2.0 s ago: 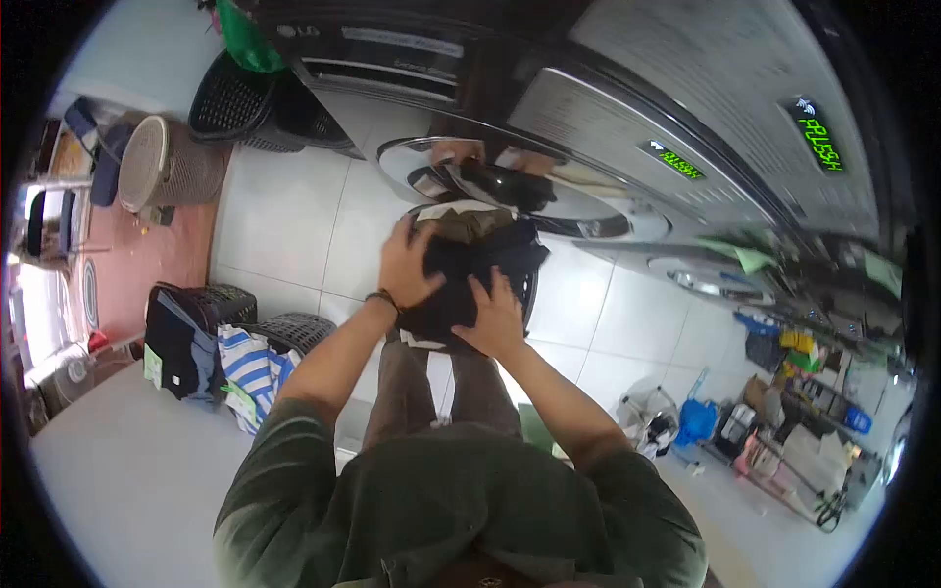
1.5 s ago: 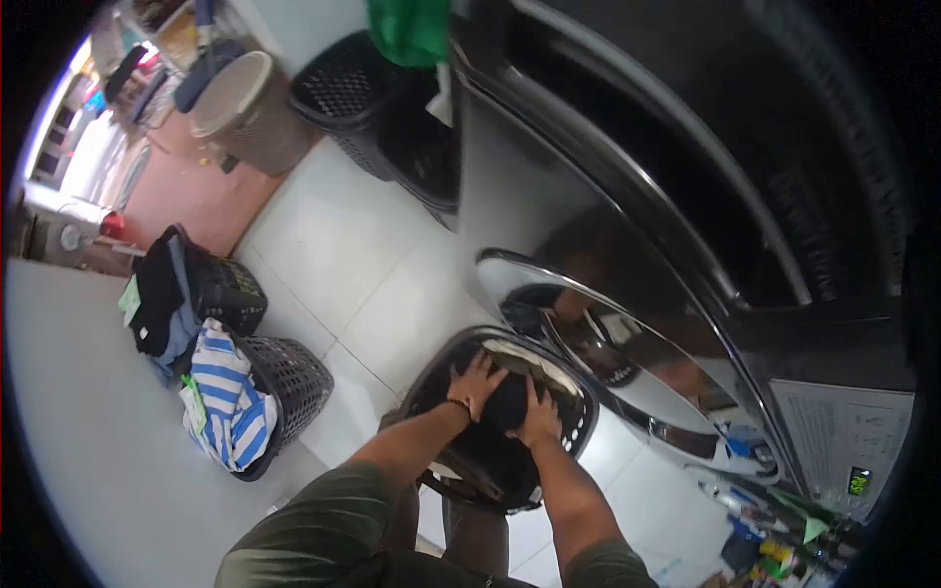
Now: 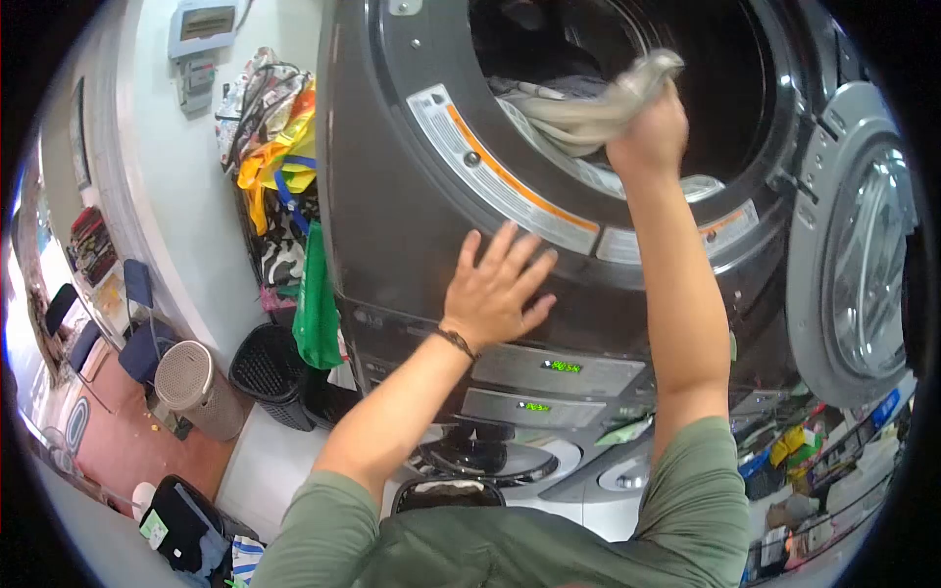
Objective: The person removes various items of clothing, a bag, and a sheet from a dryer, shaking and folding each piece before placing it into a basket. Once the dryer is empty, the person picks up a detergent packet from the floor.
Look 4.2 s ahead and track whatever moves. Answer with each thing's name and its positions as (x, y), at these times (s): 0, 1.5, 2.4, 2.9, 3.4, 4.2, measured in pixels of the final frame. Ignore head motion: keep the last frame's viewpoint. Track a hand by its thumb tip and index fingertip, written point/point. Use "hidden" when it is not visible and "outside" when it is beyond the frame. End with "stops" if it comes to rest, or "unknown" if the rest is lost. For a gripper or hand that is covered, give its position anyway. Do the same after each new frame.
white shirt with thin dark stripes: (588, 113) (470, 512) (477, 521) (493, 530) (482, 531) (497, 522)
left hand: (549, 296)/(548, 255) (462, 456)/(444, 451) (357, 439)/(348, 411) (317, 468)/(328, 451) (370, 506)/(378, 494) (334, 422)/(337, 424)
right hand: (650, 75)/(636, 62) (533, 503)/(527, 485) (612, 484)/(613, 480) (664, 505)/(667, 502) (609, 548)/(585, 542) (658, 490)/(657, 487)

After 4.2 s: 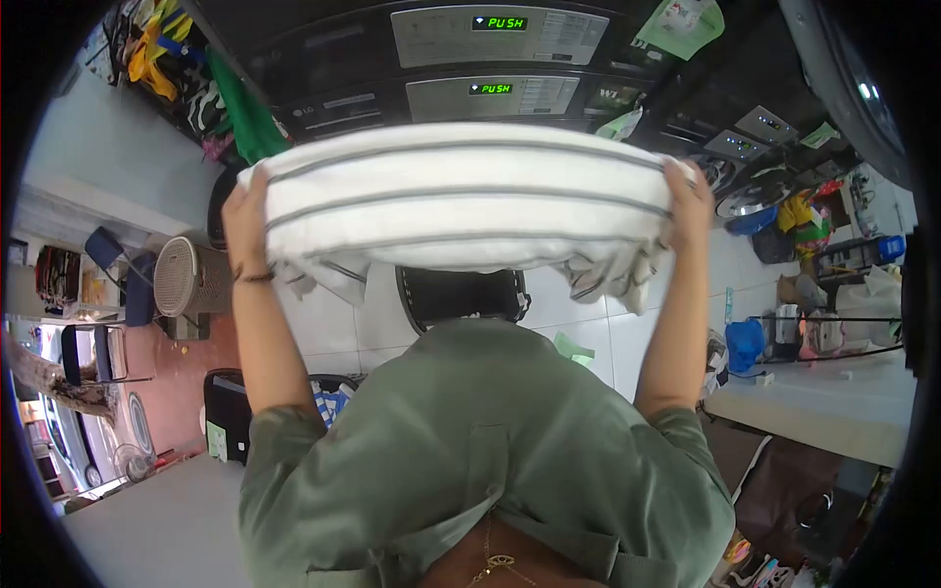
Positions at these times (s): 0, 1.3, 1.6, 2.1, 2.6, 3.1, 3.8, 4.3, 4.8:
white shirt with thin dark stripes: (465, 203) (455, 237) (431, 246) stops
light grey sheet: hidden hidden hidden hidden hidden outside (447, 301) (435, 131) (683, 312)
left hand: (260, 173)/(269, 178) (402, 248)/(392, 223) (409, 277)/(398, 263) (391, 303)/(383, 295) (396, 143)/(406, 121) (578, 35)/(562, 39) (359, 292)/(361, 273) outside (673, 254)/(671, 237)
right hand: (669, 164)/(667, 164) (469, 269)/(448, 251) unknown

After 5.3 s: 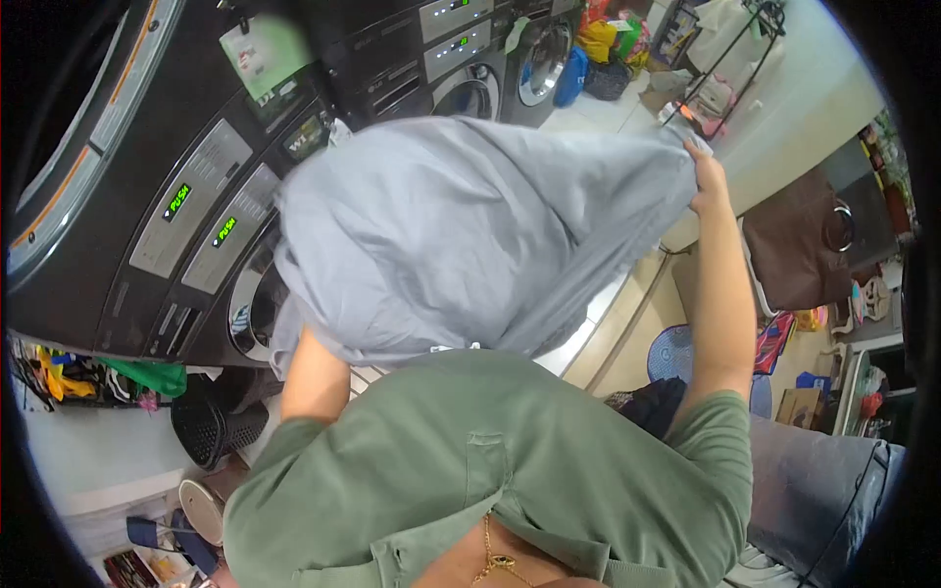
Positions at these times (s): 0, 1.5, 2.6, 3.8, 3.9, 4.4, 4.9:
light grey sheet: (463, 235) (596, 240) (498, 322) (457, 158) (463, 159) (474, 182) (459, 170)
left hand: (374, 243)/(383, 235) (411, 137)/(402, 126) (417, 181)/(426, 188) (378, 52)/(376, 54) (430, 32)/(433, 36) (465, 105)/(401, 39) (397, 143)/(409, 125)
right hand: (685, 140)/(674, 138) (821, 308)/(824, 307) (473, 132)/(510, 67) (612, 57)/(602, 71) (548, 23)/(528, 34) (472, 51)/(477, 17) (413, 24)/outside

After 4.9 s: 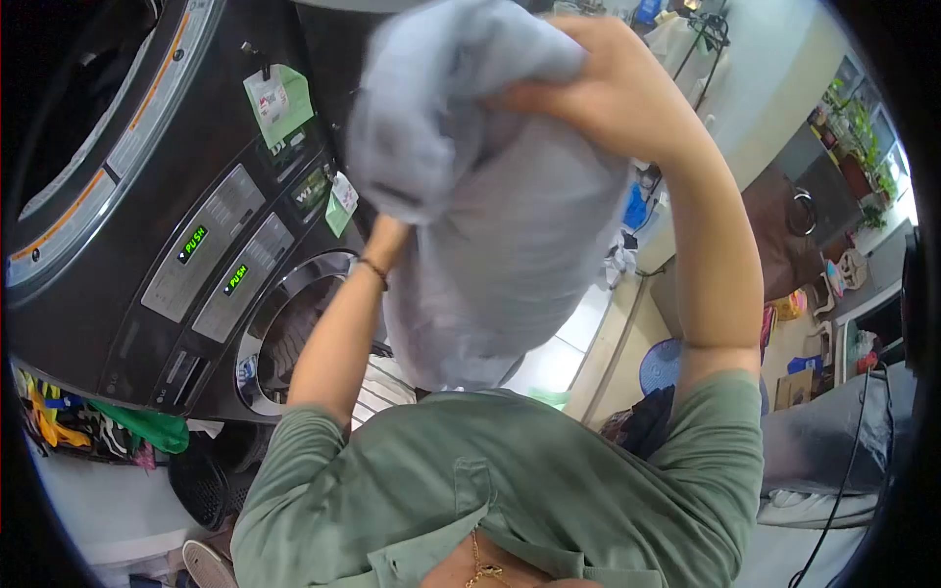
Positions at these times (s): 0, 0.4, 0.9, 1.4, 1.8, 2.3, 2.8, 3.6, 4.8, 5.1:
light grey sheet: (493, 206) (481, 340) (380, 325) (252, 356) (267, 403) (275, 409) (240, 502) stops
left hand: (415, 190)/(424, 173) (488, 304)/(499, 291) (353, 331)/(351, 321) (313, 362)/(347, 342) (303, 414)/(327, 395) (310, 449)/(317, 443) (365, 454)/(366, 456) (343, 471)/(345, 470) (210, 349)/(200, 334) (188, 383)/(180, 372)
right hand: (506, 97)/(490, 55) (465, 199)/(459, 203) (432, 300)/(409, 309) (365, 336)/(353, 323) (370, 394)/(376, 388) (350, 381)/(349, 385) (168, 231)/(151, 234) unknown

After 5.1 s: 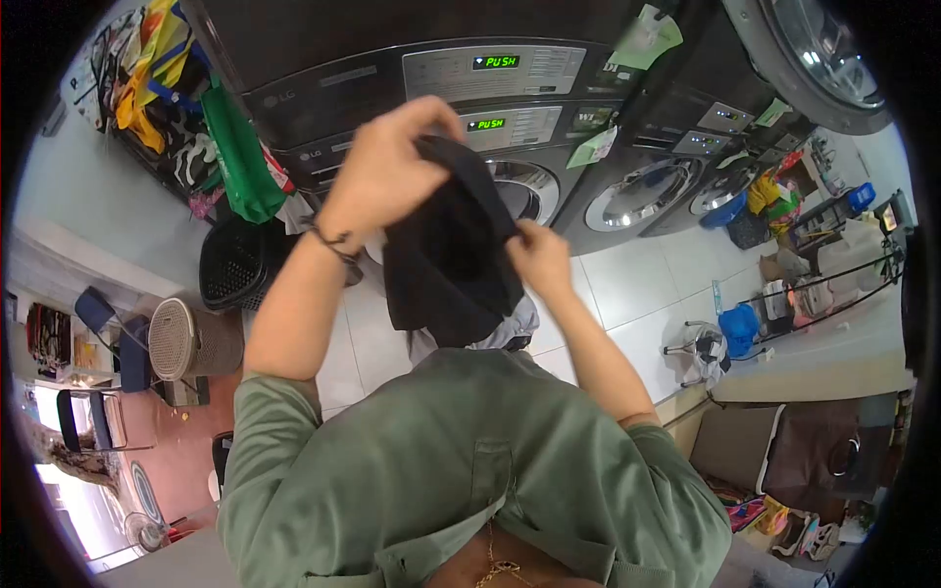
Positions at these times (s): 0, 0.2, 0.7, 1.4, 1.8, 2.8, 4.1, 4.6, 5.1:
black shirt with white tag: (453, 250) (459, 230) (446, 226) (467, 231) (498, 191) (487, 239) (522, 238) (455, 290) (458, 317)
left hand: (449, 161)/(450, 144) (368, 162)/(377, 138) (232, 152)/(250, 128) (255, 177)/(259, 149) (217, 157)/(231, 127) (236, 204)/(248, 187) (437, 243)/(435, 226) (446, 300)/(416, 261) (457, 306)/(434, 276)
right hand: (512, 238)/(520, 215) (587, 170)/(583, 164) (624, 214)/(620, 198) (643, 220)/(656, 201) (727, 169)/(715, 145) (732, 221)/(726, 212) (516, 285)/(504, 265) (468, 291)/(449, 248) (476, 300)/(464, 269)

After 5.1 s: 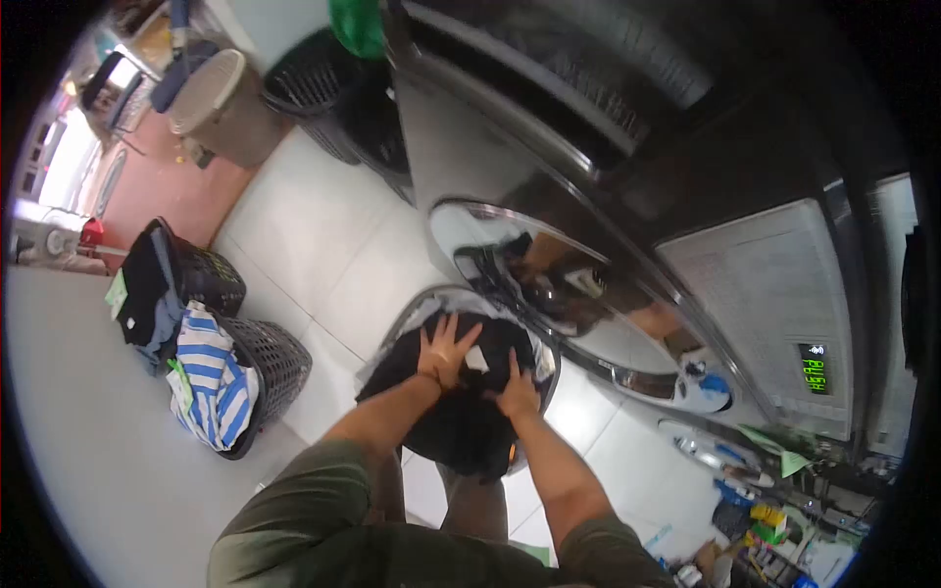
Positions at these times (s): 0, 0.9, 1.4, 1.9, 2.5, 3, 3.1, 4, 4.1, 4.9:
olive brown shorts: hidden hidden hidden hidden hidden hidden hidden (199, 470) (297, 544) outside
left hand: (464, 380)/(479, 324) (316, 431)/(306, 395) (269, 437)/(265, 410) (304, 440)/(298, 410) (370, 581)/(384, 485) unknown

